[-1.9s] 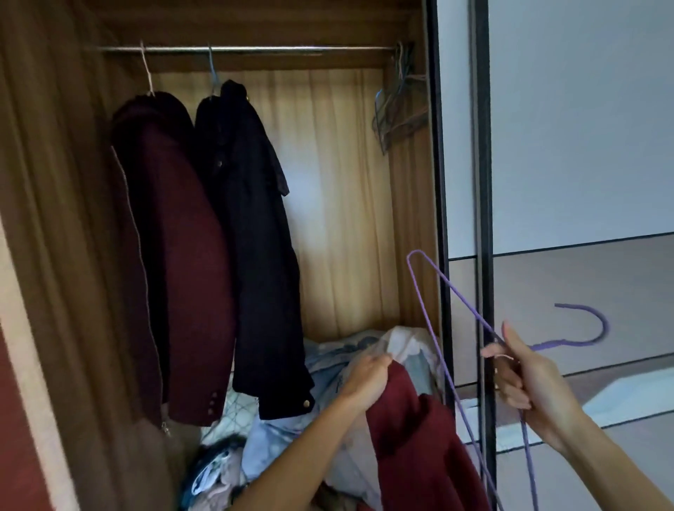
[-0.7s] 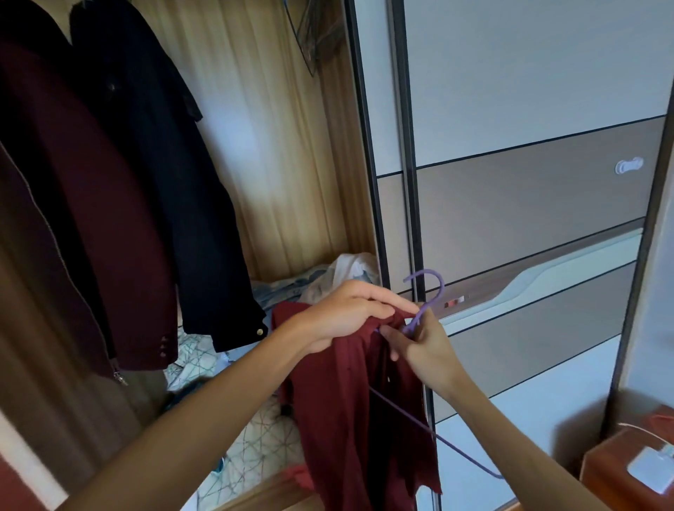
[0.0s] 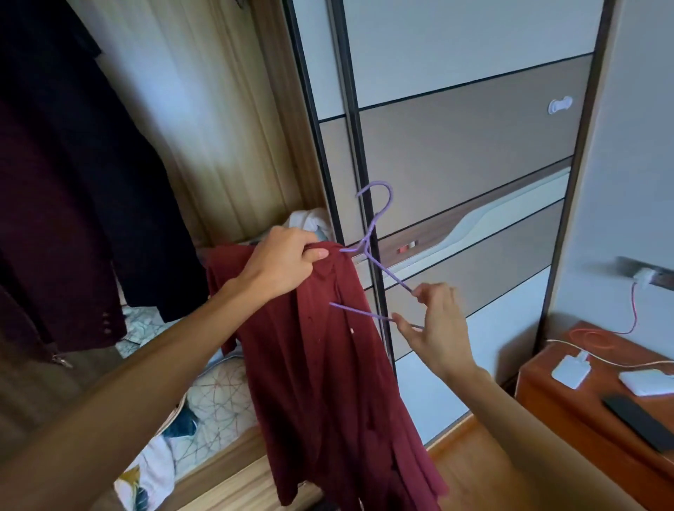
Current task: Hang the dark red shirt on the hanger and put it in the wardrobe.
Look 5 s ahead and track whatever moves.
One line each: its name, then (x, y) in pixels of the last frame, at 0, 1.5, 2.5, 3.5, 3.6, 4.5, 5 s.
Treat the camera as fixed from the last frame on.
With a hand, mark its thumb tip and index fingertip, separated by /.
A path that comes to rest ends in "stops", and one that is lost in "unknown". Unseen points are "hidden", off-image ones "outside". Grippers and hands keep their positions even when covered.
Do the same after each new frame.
dark red shirt: (332, 374) (340, 338) (274, 188) (154, 46) (149, 44) (134, 89) (118, 74)
purple wire hanger: (365, 269) (321, 213) (211, 52) outside outside outside hidden
left hand: (324, 249)/(311, 259) (288, 229)/(294, 240) (185, 103)/(181, 89) outside outside (124, 40)/(107, 4) (226, 150)/(234, 145)
right hand: (395, 316)/(416, 295) (345, 249)/(342, 241) (288, 63)/(300, 96) outside outside outside (274, 146)/(284, 135)

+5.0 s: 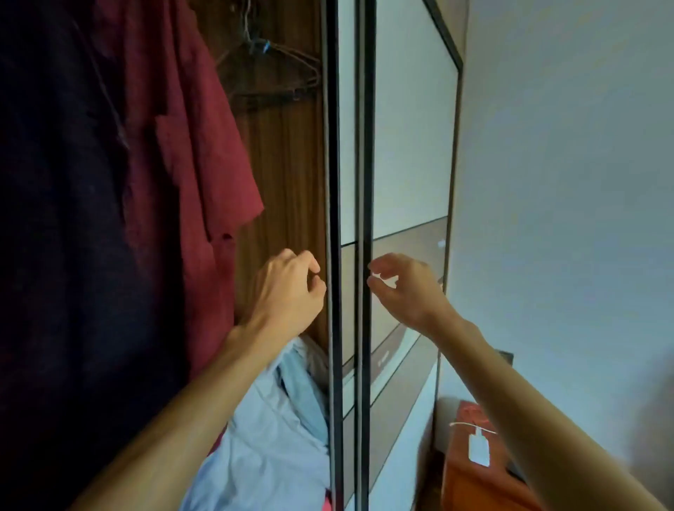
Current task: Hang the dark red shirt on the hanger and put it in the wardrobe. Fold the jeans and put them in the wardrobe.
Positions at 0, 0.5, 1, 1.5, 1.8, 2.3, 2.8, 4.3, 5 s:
left hand: (316, 278)/(318, 272) outside unknown
right hand: (372, 277)/(369, 266) outside unknown

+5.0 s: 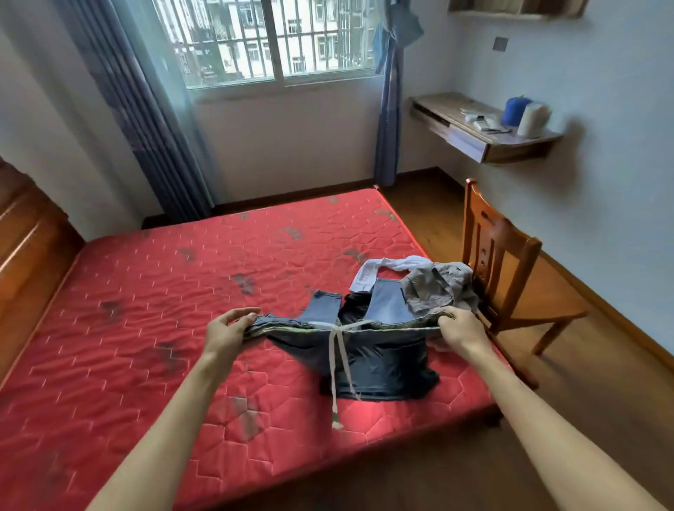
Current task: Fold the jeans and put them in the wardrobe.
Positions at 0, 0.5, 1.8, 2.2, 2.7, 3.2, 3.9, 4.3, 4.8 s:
blue jeans with white drawstring: (348, 327) (181, 397) (99, 158) (67, 140) (141, 353) (185, 425) (183, 424) (147, 419) (150, 422)
left hand: (255, 319)/(261, 314) (38, 375)/(46, 369) outside outside (41, 399)/(46, 386) outside outside outside outside
right hand: (447, 324)/(429, 325) (278, 327)/(282, 354) (141, 75)/(129, 66) (122, 84)/(97, 68) (195, 342)/(185, 336) (240, 496)/(231, 486) (190, 475)/(197, 449) outside outside

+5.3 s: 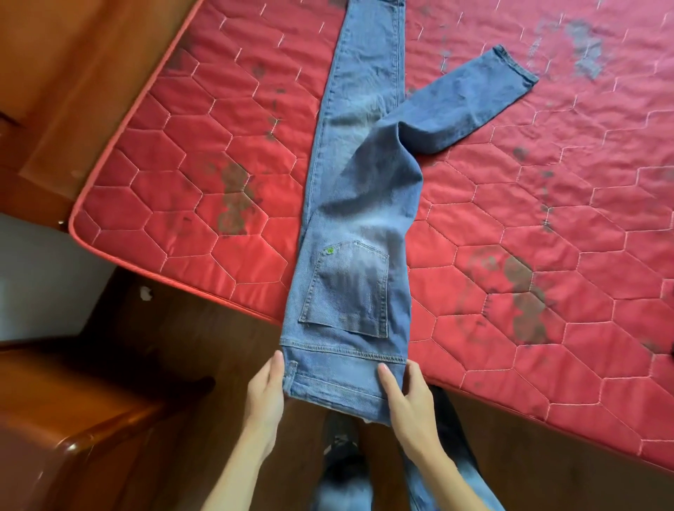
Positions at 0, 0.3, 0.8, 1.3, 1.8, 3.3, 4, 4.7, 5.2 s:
blue jeans with white drawstring: (363, 205) (363, 202) (363, 202) (361, 208) (370, 201) (375, 118) (370, 138) (371, 165) (357, 161)
left hand: (282, 355)/(296, 358) (298, 363)/(278, 335) (373, 186)/(348, 171) (365, 190)/(341, 186) (350, 175)/(339, 191) outside/(384, 18) (353, 26)/(333, 28) (347, 140)/(330, 152) (325, 124)/(325, 139)
right hand: (381, 369)/(385, 370) (407, 347)/(414, 329) (406, 220)/(410, 208) (404, 235)/(384, 228) (455, 248)/(437, 240) (406, 9)/(399, 2) (401, 46)/(411, 41) (402, 158)/(398, 152) (383, 149)/(386, 140)

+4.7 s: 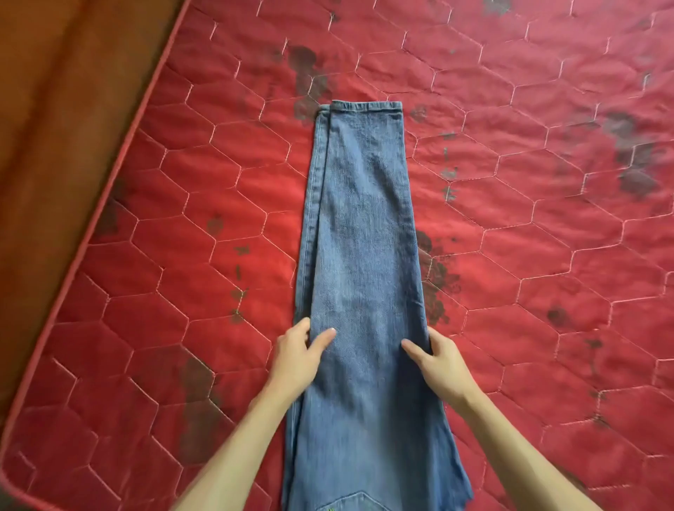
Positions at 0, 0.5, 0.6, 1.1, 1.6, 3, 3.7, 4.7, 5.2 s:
blue jeans with white drawstring: (366, 342) (348, 339) (347, 329) (353, 282) (352, 255) (361, 387) (365, 472) outside (364, 439)
left hand: (333, 328)/(312, 345) (303, 308)/(305, 322) (310, 283)/(310, 295) (336, 202)/(334, 207) (320, 125)/(324, 115) (314, 484)/(293, 439) outside outside outside
right hand: (405, 346)/(400, 338) (380, 335)/(383, 314) (375, 308)/(380, 298) (372, 205)/(373, 220) (379, 144)/(380, 125) (458, 464)/(472, 422) outside outside outside

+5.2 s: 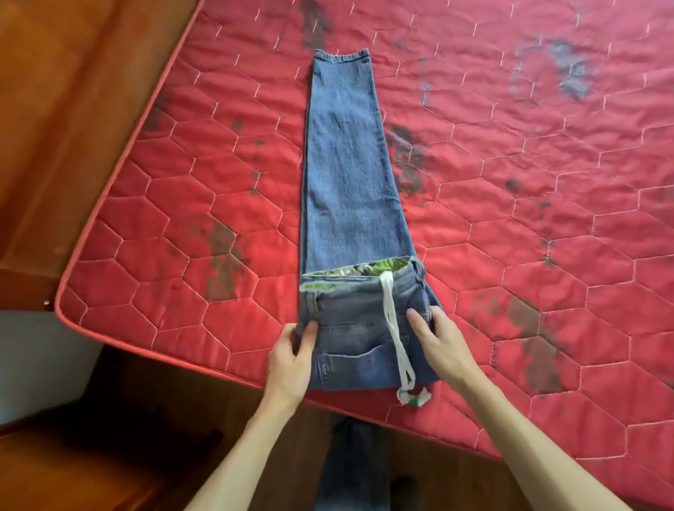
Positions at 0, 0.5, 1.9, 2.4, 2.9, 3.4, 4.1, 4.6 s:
blue jeans with white drawstring: (356, 248) (357, 241) (360, 255) (358, 263) (349, 195) stops
left hand: (313, 319)/(316, 335) (326, 309)/(311, 285) (328, 353)/(315, 367) (309, 361)/(294, 329) (291, 213)/(293, 216) (305, 194)/(290, 185) (325, 212)/(298, 188) (315, 250)/(291, 252)
right hand: (409, 311)/(416, 328) (376, 319)/(374, 288) (413, 399)/(448, 370) (430, 359)/(445, 354) (414, 168)/(404, 188) (391, 202)/(417, 186) (387, 215)/(414, 195) (392, 245)/(399, 258)

